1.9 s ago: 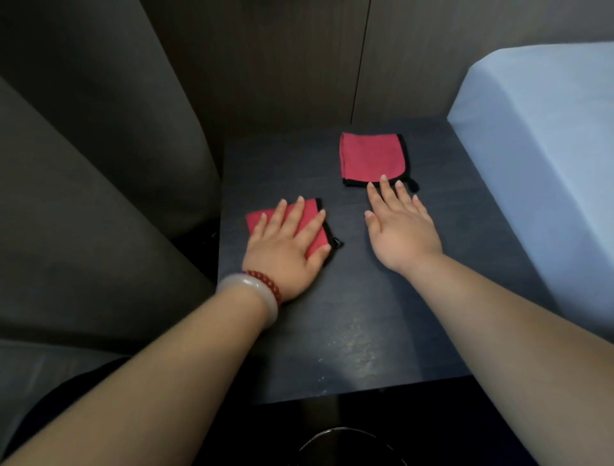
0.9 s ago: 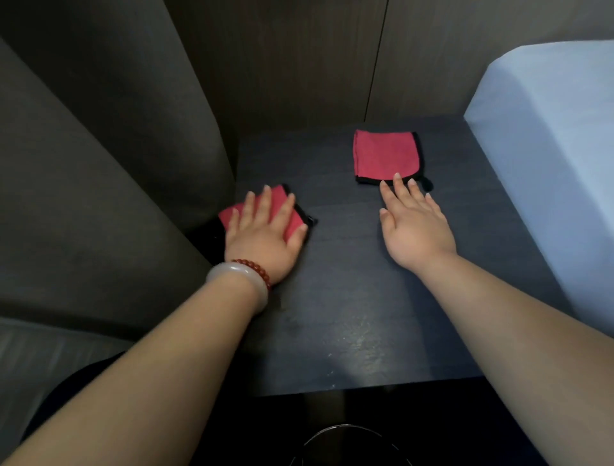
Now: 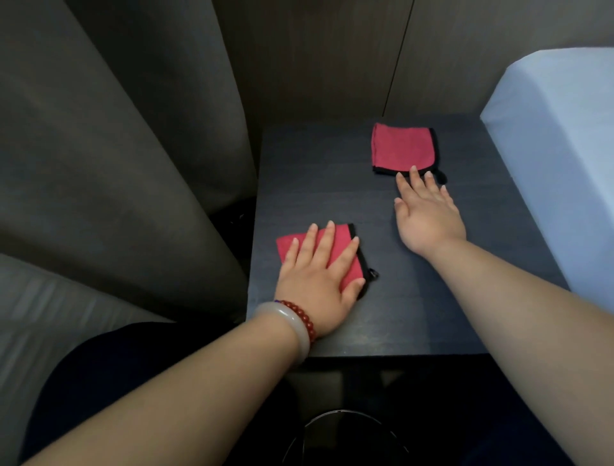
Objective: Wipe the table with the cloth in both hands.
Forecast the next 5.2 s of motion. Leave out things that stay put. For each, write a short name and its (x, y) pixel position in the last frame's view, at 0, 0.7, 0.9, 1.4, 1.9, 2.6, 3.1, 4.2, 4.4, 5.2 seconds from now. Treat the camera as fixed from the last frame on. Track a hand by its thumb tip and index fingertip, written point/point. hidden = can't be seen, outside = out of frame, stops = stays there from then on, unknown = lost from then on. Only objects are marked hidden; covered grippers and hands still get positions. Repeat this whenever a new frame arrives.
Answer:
red cloth with black trim: (322, 263) (282, 258) (324, 304) (349, 310) (334, 305) (341, 306) (321, 272) (322, 252) (315, 210) (311, 147)
left hand: (360, 275)/(355, 232) (321, 268)/(310, 228) (369, 328)/(364, 277) (393, 336)/(388, 286) (376, 327)/(372, 278) (379, 327)/(374, 280) (359, 288)/(354, 243) (362, 270)/(363, 229) (356, 227)/(352, 193) (342, 157)/(331, 130)

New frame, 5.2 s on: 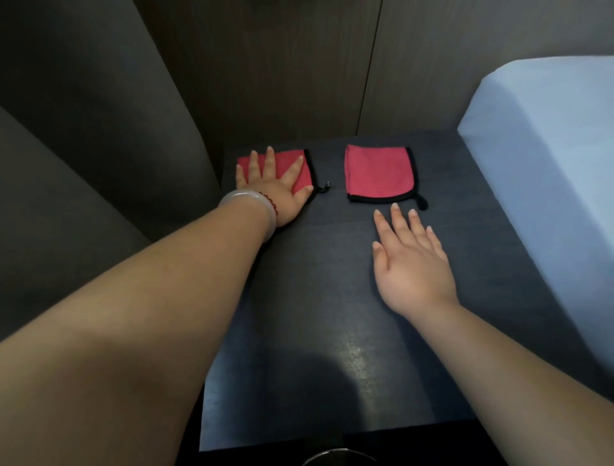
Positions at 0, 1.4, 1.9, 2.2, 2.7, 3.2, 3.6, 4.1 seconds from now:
red cloth with black trim: (381, 173) (355, 179) (362, 171) (360, 164) (351, 160) (358, 166) (401, 175) (402, 205)
left hand: (311, 186)/(298, 155) (307, 192)/(301, 159) (312, 193)/(305, 162) (309, 192)/(305, 161) (309, 194)/(304, 161) (309, 193)/(304, 160) (308, 194)/(303, 161) (308, 204)/(297, 172)
right hand: (381, 241)/(381, 208) (325, 182)/(324, 156) (342, 173)/(337, 149) (337, 164)/(337, 140) (327, 160)/(326, 138) (334, 166)/(334, 142) (374, 168)/(380, 145) (375, 200)/(377, 172)

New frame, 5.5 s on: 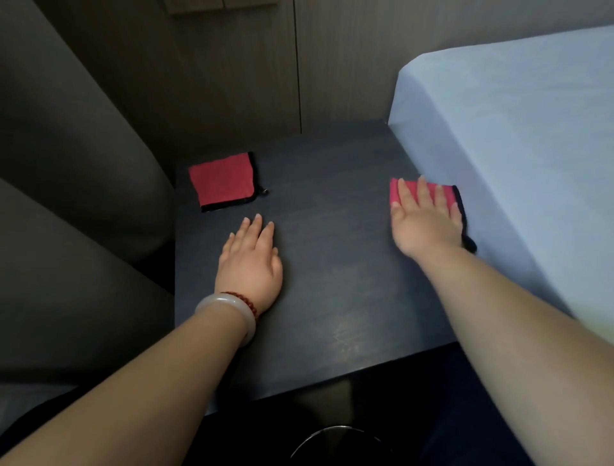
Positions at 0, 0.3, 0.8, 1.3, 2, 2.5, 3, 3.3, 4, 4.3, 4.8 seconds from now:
red cloth with black trim: (427, 212) (341, 261) (354, 298) (358, 296) (457, 273) (453, 273) (412, 267) (313, 306) (349, 248) (331, 246) (306, 211)
left hand: (271, 245)/(267, 217) (271, 259)/(267, 228) (272, 263)/(266, 233) (272, 263)/(267, 232) (273, 262)/(268, 231) (272, 262)/(267, 232) (246, 254)/(237, 224) (239, 255)/(231, 226) (238, 252)/(231, 223) (236, 252)/(231, 224) (236, 214)/(226, 185)
right hand: (398, 204)/(404, 181) (312, 269)/(307, 236) (326, 313)/(319, 273) (331, 300)/(324, 263) (422, 263)/(432, 234) (416, 263)/(427, 233) (380, 259)/(386, 228) (288, 321)/(277, 286) (319, 247)/(320, 216) (307, 248)/(302, 218) (281, 213)/(278, 189)

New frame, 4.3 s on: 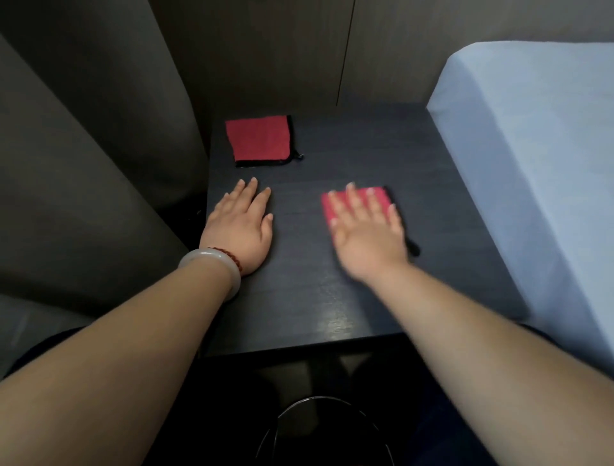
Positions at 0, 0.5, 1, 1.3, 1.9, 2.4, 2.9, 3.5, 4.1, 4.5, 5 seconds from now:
red cloth with black trim: (260, 140) (260, 140) (260, 140) (260, 140) (260, 140) (260, 140) (260, 140) (260, 140) (260, 140) (290, 137) (336, 135)
red cloth with black trim: (363, 219) (341, 182) (333, 173) (331, 146) (328, 132) (357, 199) (362, 200) (294, 206) (253, 199) stops
left hand: (268, 211)/(265, 183) (272, 173)/(265, 144) (272, 160)/(261, 131) (272, 160)/(263, 130) (273, 160)/(265, 130) (291, 155)/(279, 128) (329, 177)/(330, 149) (298, 204)/(283, 180) (286, 197)/(273, 165) (286, 196)/(274, 163) (287, 195)/(274, 160)
right hand: (339, 217)/(337, 188) (316, 180)/(315, 156) (309, 173)/(311, 147) (308, 144)/(310, 122) (307, 129)/(307, 111) (331, 206)/(330, 181) (363, 194)/(366, 170) (349, 206)/(355, 186) (315, 177)/(315, 149) (327, 152)/(309, 132) (297, 142)/(301, 118)

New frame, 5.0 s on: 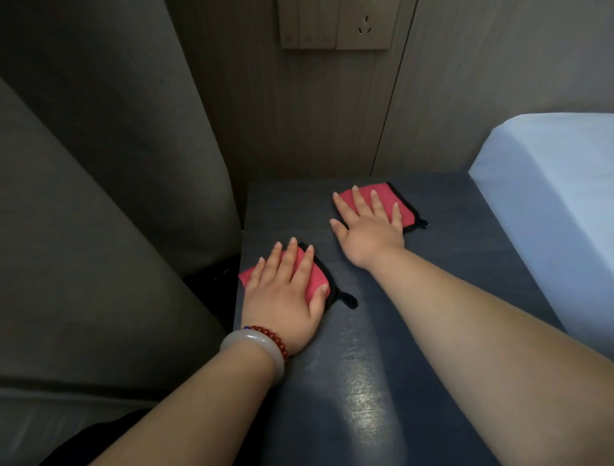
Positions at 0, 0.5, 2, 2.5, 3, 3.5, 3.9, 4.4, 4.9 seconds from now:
red cloth with black trim: (375, 210) (395, 213) stops
red cloth with black trim: (286, 281) (284, 216) (286, 238) (317, 292) (311, 301) (335, 366) (327, 368) (325, 398) (299, 376)
left hand: (323, 281)/(309, 240) (316, 213)/(301, 188) (319, 235)/(305, 207) (353, 303)/(344, 261) (349, 310)/(335, 266) (376, 387)/(365, 328) (370, 386)/(356, 328) (371, 417)/(355, 355) (343, 387)/(332, 331)
right hand: (333, 217)/(337, 192) (356, 223)/(358, 196) (370, 218)/(369, 201) (375, 234)/(373, 206) (383, 260)/(387, 227) (383, 260)/(386, 227) (387, 284)/(390, 248) (391, 293)/(393, 258) (391, 293)/(393, 259)

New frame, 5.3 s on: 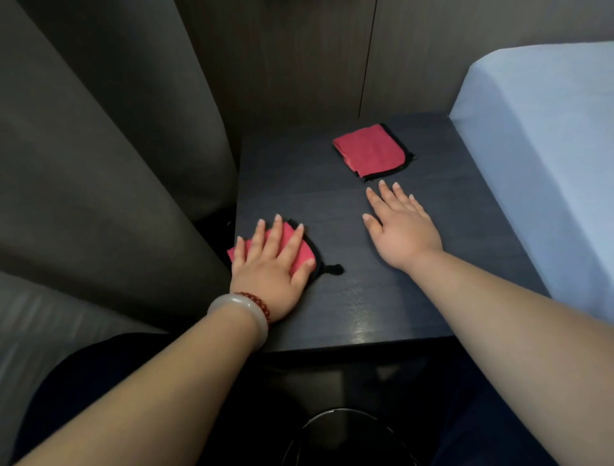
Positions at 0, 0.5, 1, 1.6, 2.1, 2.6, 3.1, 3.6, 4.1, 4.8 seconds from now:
red cloth with black trim: (371, 152) (371, 152) (371, 152) (371, 152) (368, 150) (348, 154) (346, 156) (345, 155) (345, 151) (344, 147)
red cloth with black trim: (275, 256) (288, 271) (276, 285) (293, 195) (288, 174) (281, 150) stops
left hand: (308, 257)/(298, 223) (323, 273)/(312, 236) (313, 285)/(299, 247) (321, 201)/(324, 172) (312, 171)/(300, 145) (303, 148)/(298, 125) (335, 158)/(327, 135) (335, 152)/(322, 130) (334, 148)/(330, 127) (308, 143)/(297, 123)
right hand: (369, 212)/(372, 185) (367, 212)/(370, 186) (367, 211)/(371, 186) (367, 211)/(369, 184) (349, 151)/(341, 131) (321, 145)/(326, 127) (351, 152)/(357, 131) (347, 151)/(355, 128) (341, 144)/(342, 126) (319, 143)/(319, 125)

